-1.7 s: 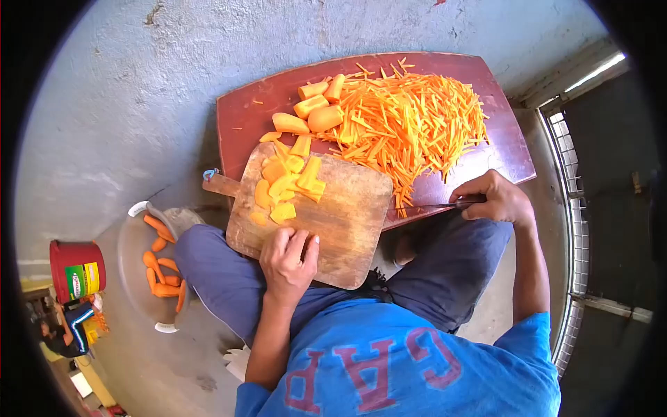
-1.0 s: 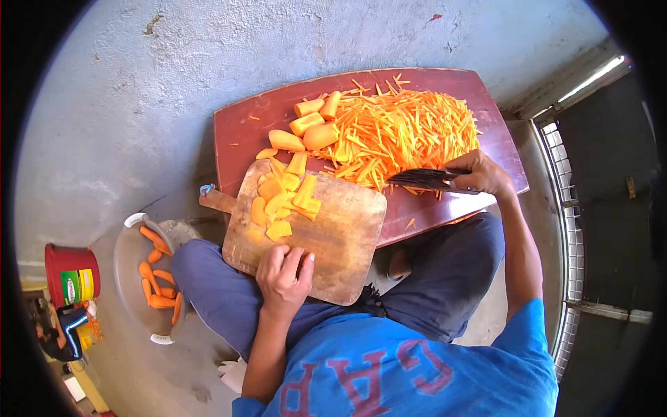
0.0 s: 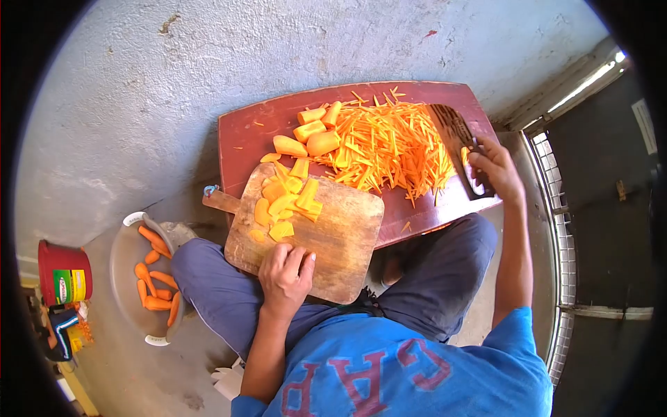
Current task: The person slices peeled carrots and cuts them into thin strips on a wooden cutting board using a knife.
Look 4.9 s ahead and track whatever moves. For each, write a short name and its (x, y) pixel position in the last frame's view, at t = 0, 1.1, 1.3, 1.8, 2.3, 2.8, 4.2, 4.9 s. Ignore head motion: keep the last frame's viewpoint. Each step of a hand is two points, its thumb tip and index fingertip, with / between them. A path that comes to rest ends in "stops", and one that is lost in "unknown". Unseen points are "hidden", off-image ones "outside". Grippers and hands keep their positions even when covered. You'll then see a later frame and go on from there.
kitchen knife: (461, 146) (417, 146) (431, 146) (443, 141) (441, 146) (453, 140) (360, 234) (373, 239)
large pile of carrot strips: (391, 146) (434, 132) (440, 130) (440, 130) (431, 136) (424, 141) stops
stack of carrot slices: (307, 201) (307, 201) (307, 201) (307, 201) (307, 201) (307, 203) (313, 224) (318, 216)
left hand: (311, 256)/(304, 254) (411, 171)/(389, 133) (425, 174)/(407, 131) (425, 173)/(417, 141) (327, 207)/(327, 198) (292, 215)/(289, 206) (310, 216)/(305, 205) (321, 223)/(313, 198)
right hand: (470, 157)/(465, 142) (427, 170)/(427, 158) (439, 168)/(437, 152) (450, 159)/(449, 146) (448, 162)/(446, 144) (457, 160)/(457, 138) (380, 256)/(367, 228) (393, 258)/(380, 244)

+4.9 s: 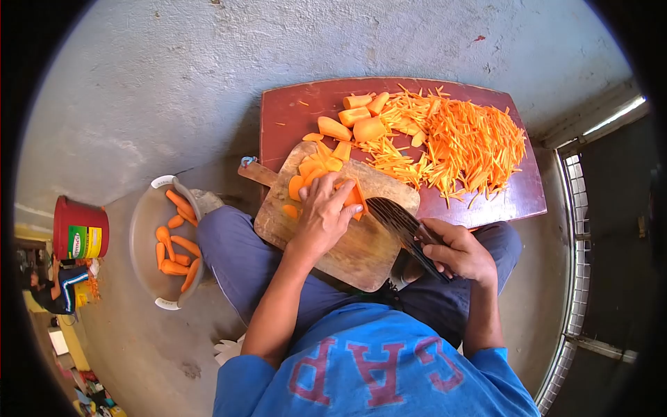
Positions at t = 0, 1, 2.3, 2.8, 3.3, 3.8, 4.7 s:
kitchen knife: (406, 229) (397, 231) (392, 232) (383, 227) (368, 210) (386, 231) (382, 225)
stack of carrot slices: (353, 200) (361, 207) (364, 211) (356, 204) (344, 195) (361, 210) (358, 210)
left hand: (356, 207)/(353, 181) (365, 228)/(359, 198) (365, 232)/(362, 200) (365, 229)/(362, 213) (362, 233)/(366, 216) (368, 229)/(369, 212) (368, 232)/(370, 211)
right hand: (424, 251)/(412, 235) (406, 254)/(404, 226) (401, 267)/(402, 234) (395, 272)/(395, 235) (382, 255)/(380, 223) (395, 266)/(397, 233) (394, 265)/(394, 231)

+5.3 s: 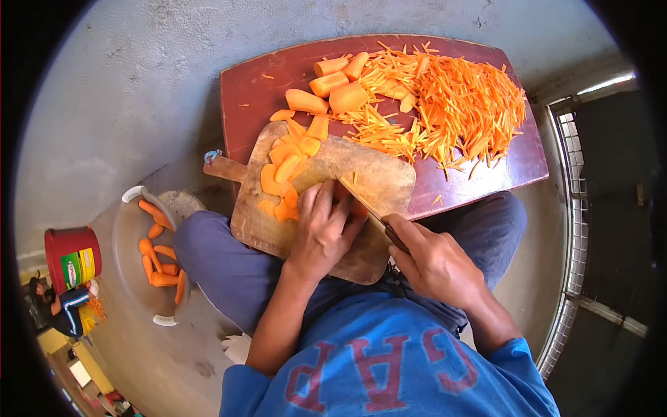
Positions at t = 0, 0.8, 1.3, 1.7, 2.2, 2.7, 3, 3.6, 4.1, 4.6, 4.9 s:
kitchen knife: (375, 215) (374, 218) (361, 201) (358, 208) (368, 215) (370, 221) (364, 213) (361, 204) (372, 228) (372, 226) (364, 220)
right hand: (391, 251)/(388, 220) (389, 253)/(387, 224) (380, 241)/(378, 210) (377, 246)/(374, 210) (386, 255)/(383, 220) (388, 261)/(387, 232) (381, 249)/(381, 220) (379, 241)/(376, 212) (391, 266)/(385, 231) (386, 257)/(383, 230) (380, 251)/(375, 222)

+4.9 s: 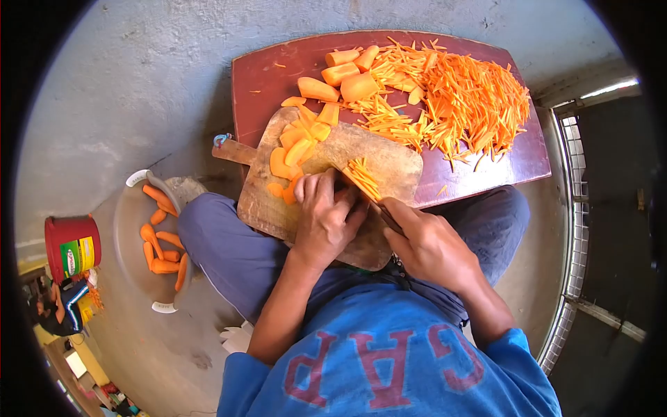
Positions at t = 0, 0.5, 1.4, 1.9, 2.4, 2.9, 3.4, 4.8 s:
kitchen knife: (373, 202) (363, 191) (366, 197) (354, 198) (388, 205) (439, 123) (391, 201) (390, 195)
stack of carrot slices: (361, 179) (360, 177) (362, 177) (361, 183) (357, 188) (405, 121) hidden hidden
rectangular carrot slice: hidden hidden hidden hidden (294, 197) (326, 206) (344, 193) (357, 198)
left hand: (364, 205)/(358, 186) (361, 207)/(356, 193) (358, 205)/(358, 192) (353, 210)/(353, 195) (346, 200)/(346, 191) (329, 212)/(326, 188) (350, 210)/(351, 186) (276, 183)/(271, 154)
right hand: (389, 234)/(384, 204) (382, 225)/(374, 193) (385, 232)/(382, 207) (371, 234)/(375, 217) (399, 235)/(401, 224) (442, 141)/(447, 147) (403, 231)/(405, 216) (403, 221)/(402, 202)

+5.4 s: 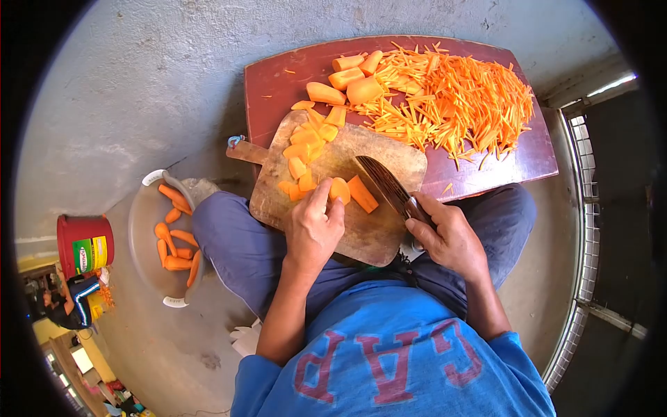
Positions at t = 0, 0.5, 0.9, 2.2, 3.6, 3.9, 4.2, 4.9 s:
kitchen knife: (396, 195) (397, 201) (388, 209) (366, 190) (367, 198) (360, 196) (372, 209) (371, 204)
oval carrot slice: (339, 192) hidden hidden (325, 189) stops
left hand: (338, 204)/(330, 183) (364, 211)/(362, 191) (362, 210)/(366, 191) (360, 212)/(366, 194) (357, 214)/(361, 202) (358, 213)/(360, 204) (355, 214)/(357, 205) (350, 211)/(354, 204)
right hand: (408, 224)/(411, 208) (409, 235)/(411, 194) (403, 255)/(402, 212) (387, 231)/(382, 199) (389, 237)/(384, 203) (385, 238)/(380, 206) (396, 245)/(388, 213) (393, 238)/(386, 204)

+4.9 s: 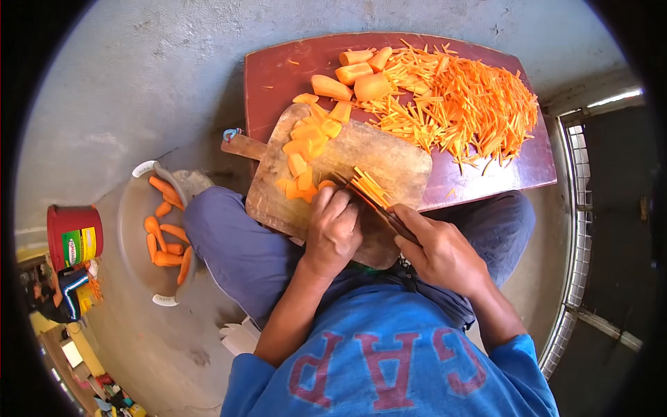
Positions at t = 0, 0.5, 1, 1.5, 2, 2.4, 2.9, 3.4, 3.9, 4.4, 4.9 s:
kitchen knife: (377, 208) (396, 201) (418, 167) (455, 135) (465, 153) (464, 153) (476, 137) (474, 137) (463, 139) (462, 139) (457, 136)
rectangular carrot slice: (370, 188) (369, 192) (417, 134) hidden hidden hidden hidden hidden hidden hidden hidden
left hand: (353, 214)/(358, 207) (355, 208)/(359, 203) (343, 197)/(341, 195) (412, 152)/(413, 133) (442, 115)/(437, 98) (437, 103)/(438, 87) (446, 113)/(439, 74) (434, 125)/(441, 83) (423, 134)/(425, 100) (506, 338)/(545, 326) (496, 335)/(527, 316)
right hand: (399, 245)/(394, 209) (414, 237)/(411, 203) (432, 186)/(432, 170) (464, 174)/(455, 147) (461, 186)/(455, 157) (459, 185)/(456, 156) (481, 162)/(481, 140) (480, 160)/(479, 138) (471, 165)/(471, 141) (468, 166)/(471, 140) (466, 169)/(470, 142)

